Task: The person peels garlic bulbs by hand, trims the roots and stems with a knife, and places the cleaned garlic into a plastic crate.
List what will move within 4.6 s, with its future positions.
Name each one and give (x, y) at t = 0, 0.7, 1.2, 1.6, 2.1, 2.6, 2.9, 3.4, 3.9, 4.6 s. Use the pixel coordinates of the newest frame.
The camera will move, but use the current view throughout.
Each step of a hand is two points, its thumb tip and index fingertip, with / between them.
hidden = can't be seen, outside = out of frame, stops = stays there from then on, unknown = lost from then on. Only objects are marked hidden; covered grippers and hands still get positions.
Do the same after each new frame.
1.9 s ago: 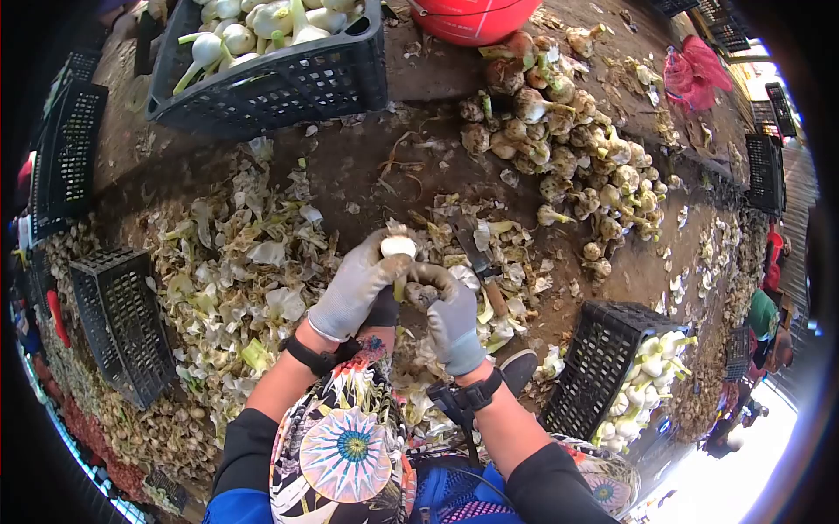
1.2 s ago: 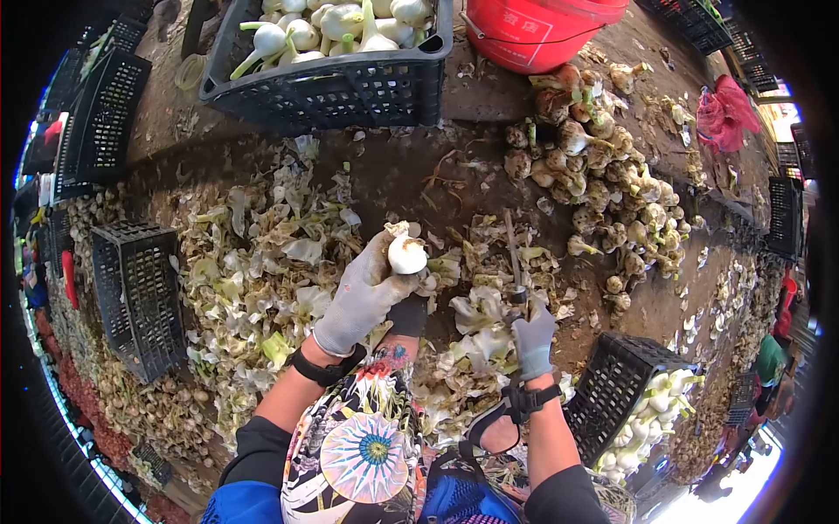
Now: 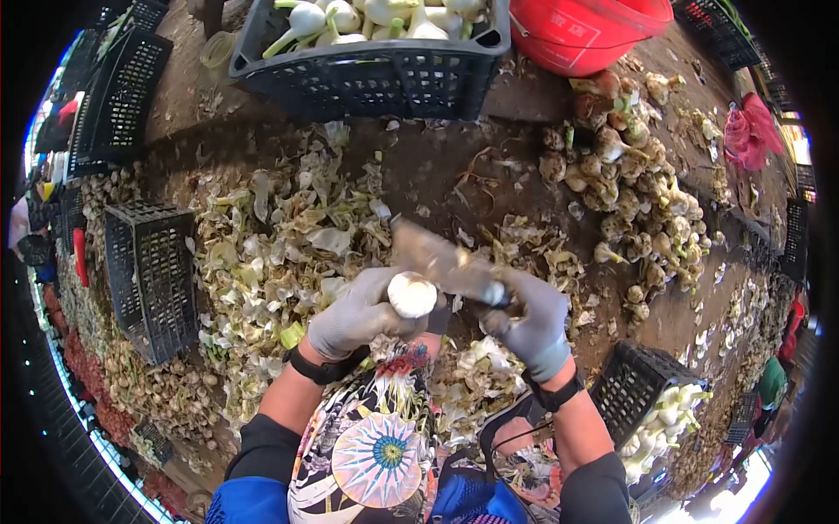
white garlic bulb with green stem: (412, 295) (381, 98) (443, 14) stops
cleaver knife with wooden handle: (459, 270) (528, 279) stops
garlic bulb with pale yellow stem: (553, 136) (553, 136) (559, 140) (479, 222) (482, 232) (481, 294) (480, 253) (482, 254) (470, 298) (512, 268)
left hand: (409, 329)/(434, 293) (407, 130)/(449, 102) (484, 218)/(488, 232) (498, 238)/(476, 209) (502, 254)/(473, 209) (473, 249)/(492, 288) (473, 239)/(481, 231) (484, 254)/(478, 234) (466, 253)/(489, 277) (458, 271)/(464, 274)
right hand: (476, 312)/(495, 273) (538, 323)/(546, 307) (549, 180)/(558, 156) (514, 245)/(516, 225) (504, 237)/(499, 224) (509, 257)/(493, 232) (526, 270)/(526, 257) (507, 264)/(504, 253) (499, 275)/(487, 240) (538, 273)/(530, 262)

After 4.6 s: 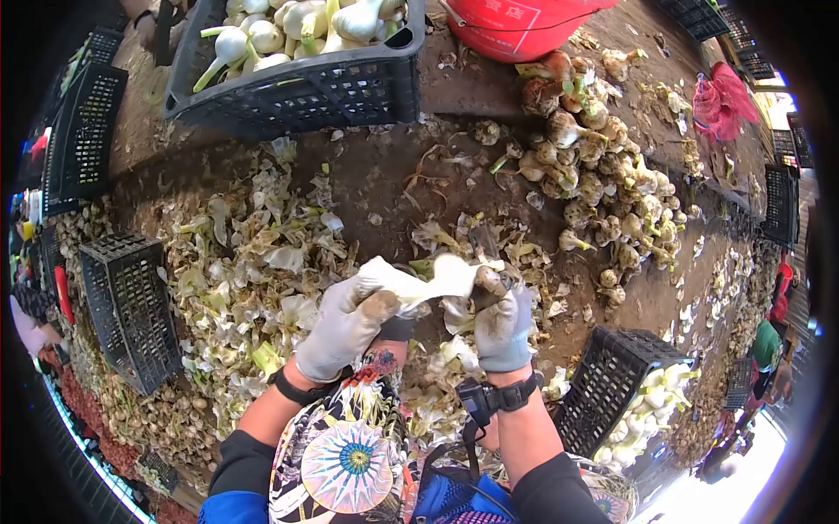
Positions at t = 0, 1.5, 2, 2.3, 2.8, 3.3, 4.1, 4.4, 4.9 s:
garlic bulb with pale yellow stem: (454, 276) (651, 454) hidden hidden hidden hidden hidden hidden hidden
small garlic bulb with green stem: hidden hidden hidden (569, 173) (454, 239) (457, 245) (437, 260) (450, 280) (442, 247)
left hand: (394, 287)/(406, 287) (438, 287)/(429, 257) (466, 273)/(443, 273) (452, 263)/(440, 254) (477, 251)/(459, 219) (468, 262)/(458, 229) (429, 245)/(451, 247) (442, 255)/(461, 276) (438, 247)/(446, 237)
right hand: (489, 275)/(481, 264) (651, 457)/(654, 456) (611, 306)/(621, 288) (562, 192)/(573, 172) (492, 252)/(490, 243) (477, 248)/(473, 243) (475, 270)/(465, 242) (490, 260)/(480, 226) (465, 260)/(467, 242)

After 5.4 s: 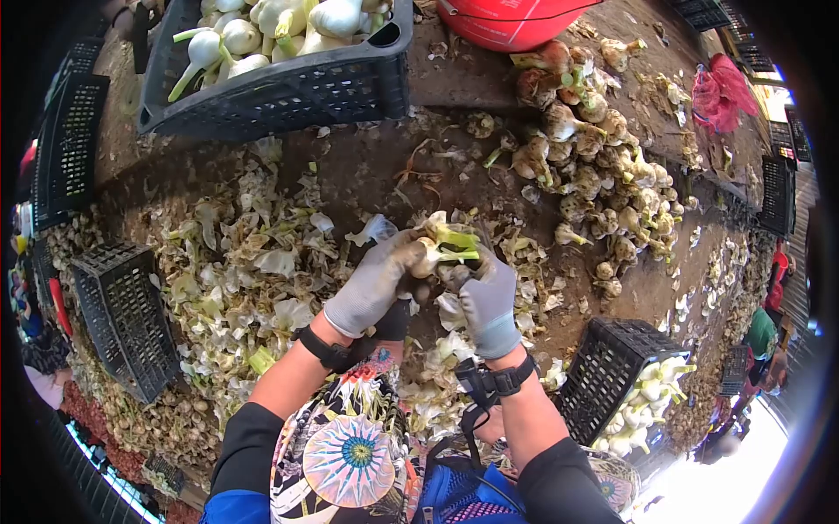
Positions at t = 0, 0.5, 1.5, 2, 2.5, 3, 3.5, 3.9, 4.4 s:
small garlic bulb with green stem: (423, 257) (431, 273) (492, 256) hidden hidden hidden hidden hidden hidden
small garlic bulb with long stem: hidden hidden hidden (553, 158) (440, 225) (438, 241) (426, 255) (436, 279) (423, 271)
large garlic bulb with thick stem: (531, 159) (531, 159) (531, 159) (528, 157) (459, 158) stops
left hand: (420, 247)/(433, 244) (427, 258)/(454, 258) (429, 262)/(424, 252) (423, 254)/(416, 252) (453, 243)/(443, 211) (451, 258)/(440, 225) (413, 230)/(437, 239) (434, 254)/(441, 274) (425, 254)/(415, 247)
right hand: (454, 265)/(452, 239) (458, 276)/(463, 252) (521, 260)/(507, 251) (542, 170)/(548, 165) (500, 222)/(497, 206) (467, 249)/(462, 246) (463, 273)/(451, 240) (468, 256)/(467, 228) (447, 268)/(443, 252)

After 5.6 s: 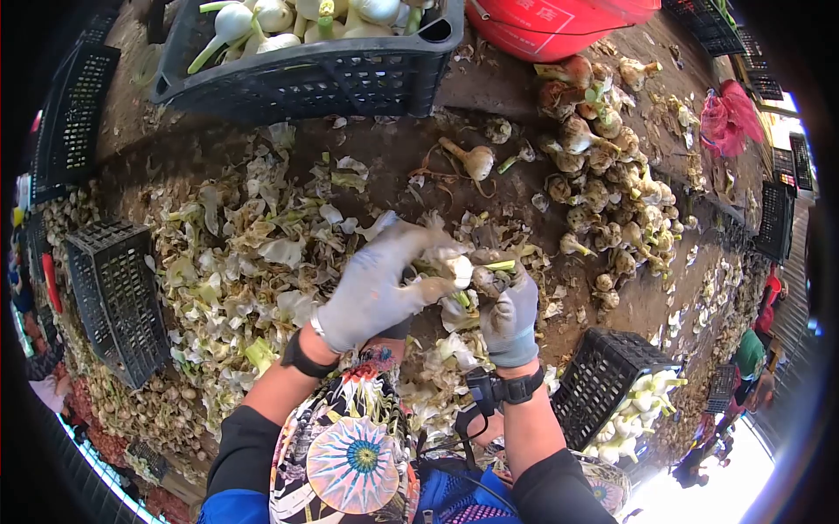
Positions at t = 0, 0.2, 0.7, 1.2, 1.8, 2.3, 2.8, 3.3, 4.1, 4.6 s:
small garlic bulb with long stem: (458, 271) (480, 257) hidden hidden hidden hidden hidden hidden hidden hidden
large garlic bulb with thick stem: (477, 162) (477, 162) (477, 164) (415, 216) (416, 231) (421, 283) (444, 284) (471, 296) (505, 327) (643, 428)
left hand: (446, 285)/(439, 242) (448, 305)/(447, 291) (411, 260)/(410, 238) (429, 234)/(414, 179) (419, 228)/(418, 195) (416, 231)/(446, 263) (429, 248)/(432, 239) (469, 306)/(468, 266) (493, 338)/(500, 306) (483, 355)/(486, 342)
right hand: (491, 275)/(485, 258) (503, 262)/(504, 249) (499, 153)/(490, 125) (450, 212)/(447, 211) (457, 251)/(446, 224) (442, 264)/(432, 224) (480, 268)/(470, 255) (511, 292)/(504, 288) (543, 331)/(527, 326) (646, 436)/(651, 431)

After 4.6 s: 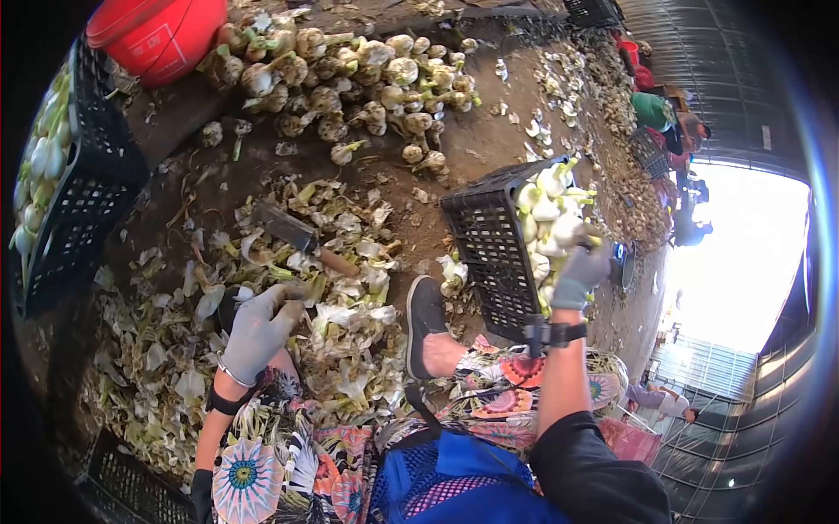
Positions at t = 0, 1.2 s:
left hand: (297, 304)/(300, 291) (289, 256)/(266, 222)
right hand: (575, 236)/(577, 228) (319, 220)/(309, 210)

